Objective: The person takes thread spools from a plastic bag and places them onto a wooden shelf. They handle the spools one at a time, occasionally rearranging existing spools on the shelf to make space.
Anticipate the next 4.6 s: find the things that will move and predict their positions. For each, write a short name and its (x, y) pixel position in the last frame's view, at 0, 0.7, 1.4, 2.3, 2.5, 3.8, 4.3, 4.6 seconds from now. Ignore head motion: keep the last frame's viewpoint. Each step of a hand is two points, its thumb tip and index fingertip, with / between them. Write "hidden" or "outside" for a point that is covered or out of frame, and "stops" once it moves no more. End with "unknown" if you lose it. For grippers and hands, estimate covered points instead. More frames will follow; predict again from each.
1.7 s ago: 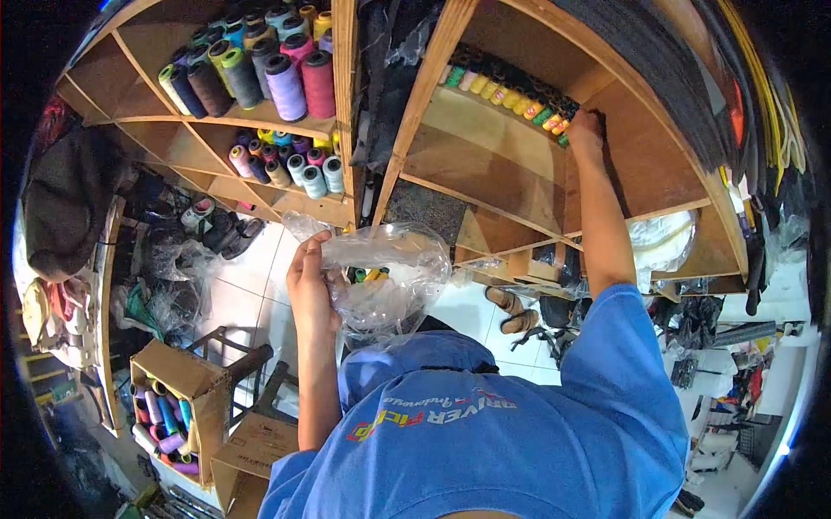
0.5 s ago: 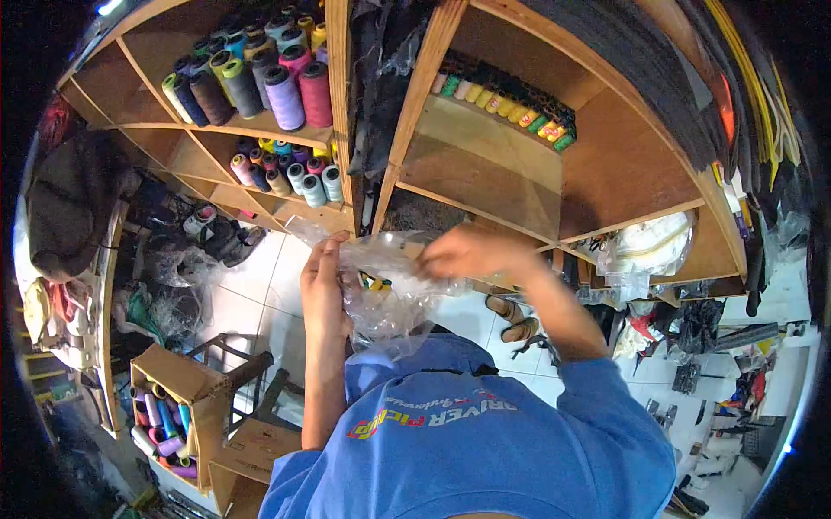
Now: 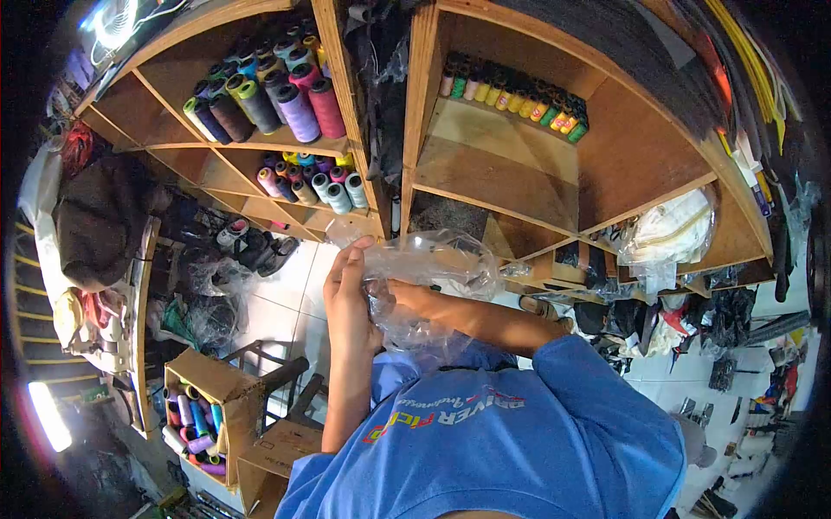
clear plastic bag: (426, 285) (442, 289) (428, 288) (397, 273) (385, 277) (369, 276) stops
blue thread spool: hidden hidden hidden (472, 146) (471, 142) (446, 92) stops
left hand: (354, 250)/(369, 243) (376, 243)/(389, 238) (358, 245)/(373, 238) (326, 239)/(339, 232) (315, 244)/(327, 238) (297, 256)/(309, 249) stops
right hand: (372, 279)/(358, 265) (385, 293)/(371, 282) (360, 317)/(349, 307) (474, 153)/(479, 137) (473, 151)/(479, 135) (451, 104)/(454, 103) (445, 95)/(451, 95) (465, 115)/(466, 110)

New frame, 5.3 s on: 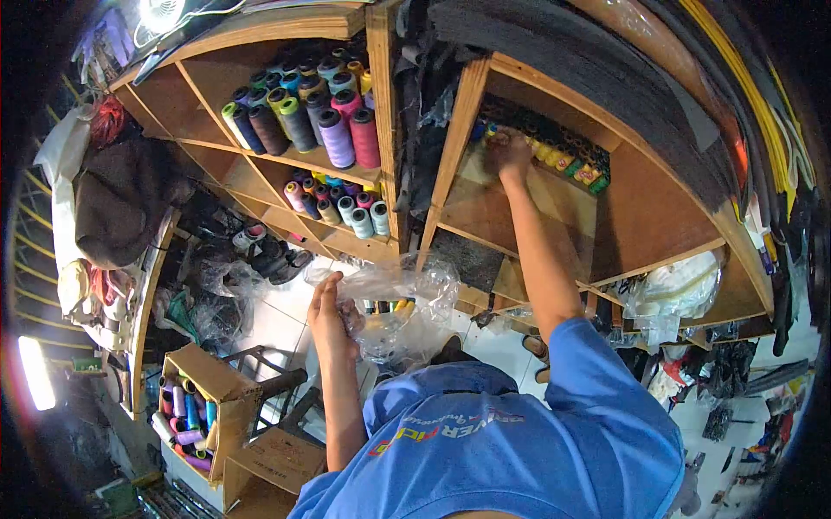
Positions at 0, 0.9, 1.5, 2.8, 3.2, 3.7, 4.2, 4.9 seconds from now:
clear plastic bag: (399, 309) (381, 308) (434, 325) (394, 310) (387, 312) (384, 309) (390, 312) (415, 330)
pale blue thread spool: hidden hidden hidden (506, 148) (495, 136) stops
left hand: (329, 282)/(340, 276) (311, 284)/(323, 279) (365, 288)/(382, 281) (325, 274)/(337, 267) (313, 285)/(325, 278) (316, 281)/(328, 274) (318, 280)/(331, 273) (337, 296)/(355, 287)
right hand: (500, 132)/(496, 128) (470, 170)/(463, 168) (369, 327)/(354, 319) (503, 146)/(509, 139) (494, 141)/(502, 136) (496, 141)/(503, 140) (477, 185)/(466, 187) (362, 332)/(356, 322)

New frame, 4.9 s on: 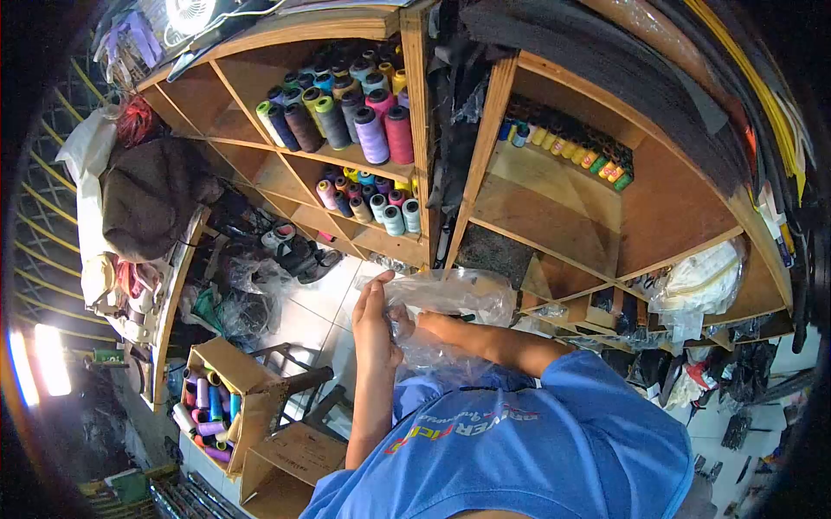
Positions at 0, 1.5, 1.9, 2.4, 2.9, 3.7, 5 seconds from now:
clear plastic bag: (448, 318) (419, 305) (416, 304) (412, 304) (419, 301) (438, 309) (416, 299)
dark green thread spool: hidden hidden hidden hidden hidden (416, 314) (548, 145)
left hand: (374, 283)/(390, 276) (346, 278)/(358, 272) (344, 279)/(354, 273) (346, 279)/(354, 273) (352, 270)/(364, 262) (358, 276)/(371, 269) (344, 278)/(355, 271)
right hand: (394, 325)/(387, 315) (536, 151)/(544, 146) (531, 142)/(538, 136) (535, 156)/(544, 147) (456, 269)/(445, 270) (420, 323)/(406, 310) (545, 147)/(560, 140)

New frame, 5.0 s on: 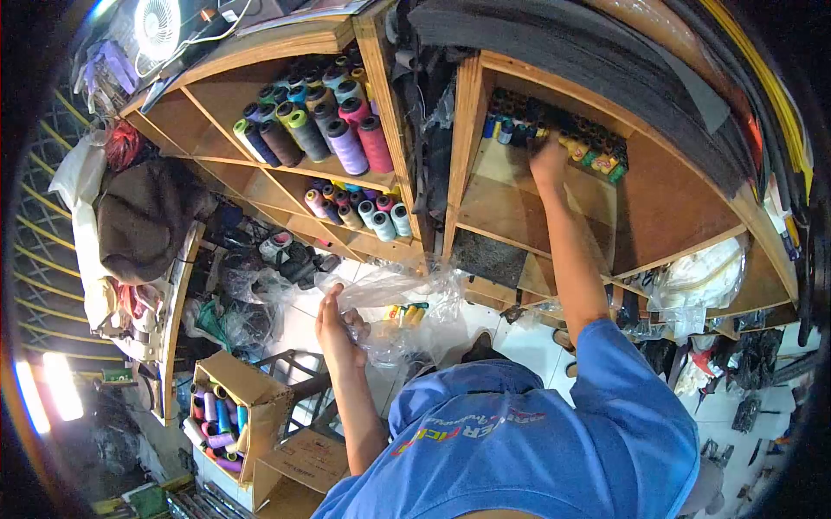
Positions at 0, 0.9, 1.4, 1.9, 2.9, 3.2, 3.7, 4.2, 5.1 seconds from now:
clear plastic bag: (403, 311) (420, 315) (433, 331) (442, 324) (408, 320) (403, 315) (406, 316) (416, 312) (457, 321)
yellow labelled thread spool: hidden (394, 316) (409, 323) (422, 330) (543, 141) stops
left hand: (330, 296)/(340, 287) (346, 291)/(361, 281) (357, 306)/(373, 295) (362, 289)/(377, 279) (330, 300)/(344, 290) (329, 297)/(343, 287) (332, 296)/(344, 286) (342, 287)/(358, 277) (376, 284)/(392, 275)
right hand: (532, 142)/(548, 133) (408, 326)/(398, 321) (396, 316)/(386, 302) (425, 339)/(423, 328) (545, 146)/(558, 141) (547, 145)/(555, 139) (547, 157)/(557, 146) (414, 322)/(401, 318) (433, 337)/(424, 325)

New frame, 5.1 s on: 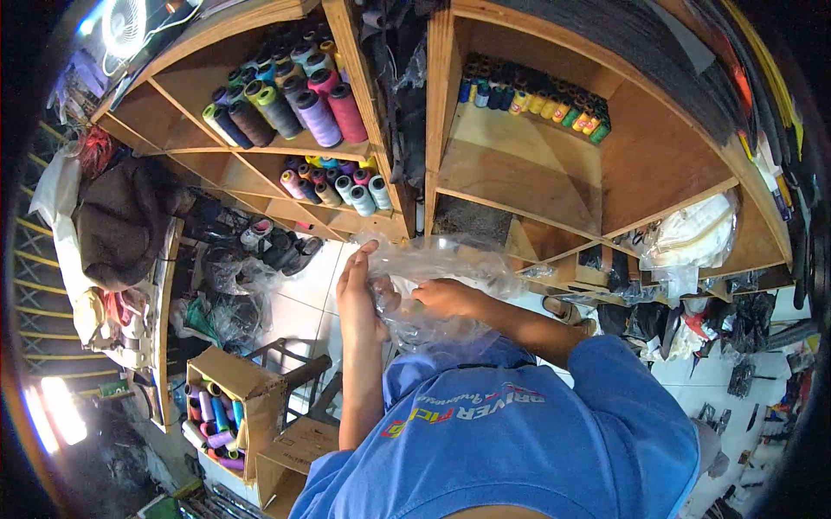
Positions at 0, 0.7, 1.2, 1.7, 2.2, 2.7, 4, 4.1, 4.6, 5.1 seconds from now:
clear plastic bag: (444, 288) (399, 283) (395, 280) (396, 285) (441, 284) (452, 295) (418, 282) (417, 280) (413, 284) (452, 285)
left hand: (357, 255)/(373, 245) (316, 261)/(330, 252) (313, 268)/(324, 259) (312, 270)/(324, 259) (353, 261)/(370, 248) (369, 262)/(383, 249) (335, 262)/(346, 252) (335, 260)/(346, 249) (332, 266)/(343, 255) (368, 254)/(386, 240)
right hand: (422, 309)/(411, 297) (537, 110)/(551, 103) (529, 116)/(543, 110) (529, 119)/(545, 113) (395, 307)/(382, 299) (409, 300)/(398, 278) (543, 113)/(560, 96) (543, 113)/(562, 98) (543, 116)/(552, 110) (389, 296)/(379, 288)

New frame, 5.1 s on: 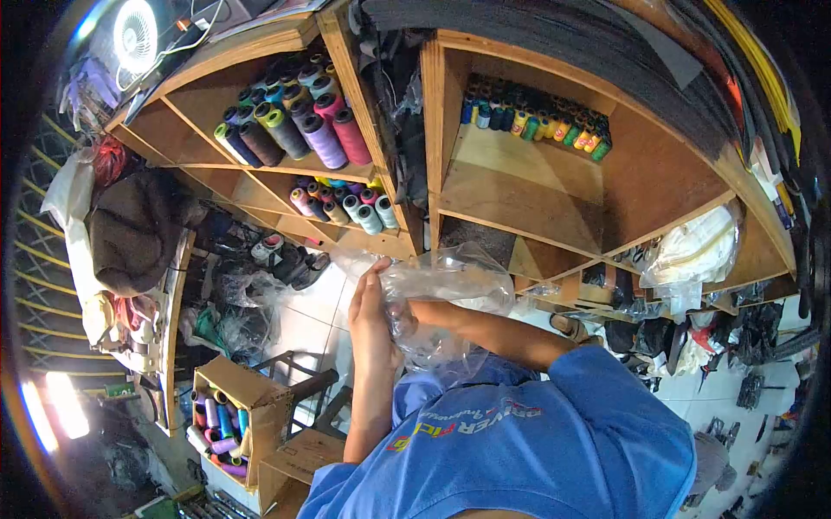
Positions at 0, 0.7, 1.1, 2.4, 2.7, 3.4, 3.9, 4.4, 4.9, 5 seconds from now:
clear plastic bag: (448, 305) (461, 309) (441, 296) (434, 304) (455, 308) (460, 311) (416, 288) (406, 304) stops
yellow thread spool: hidden hidden (493, 255) (553, 134) stops
white thread spool: hidden hidden hidden hidden hidden hidden (577, 154) (563, 139) stops
left hand: (368, 274)/(386, 261) (378, 269)/(394, 260) (357, 261)/(373, 251) (361, 266)/(374, 256) (378, 270)/(394, 260) (380, 268)/(394, 258) (341, 266)/(354, 255) (326, 281)/(336, 270) (330, 275)/(340, 264) (331, 276)/(341, 265)
right hand: (392, 313)/(383, 306) (419, 322)/(416, 315) (496, 272)/(483, 245) (432, 301)/(418, 297) (398, 321)/(386, 310) (436, 329)/(432, 317) (571, 156)/(580, 143) (559, 140)/(574, 134) stops

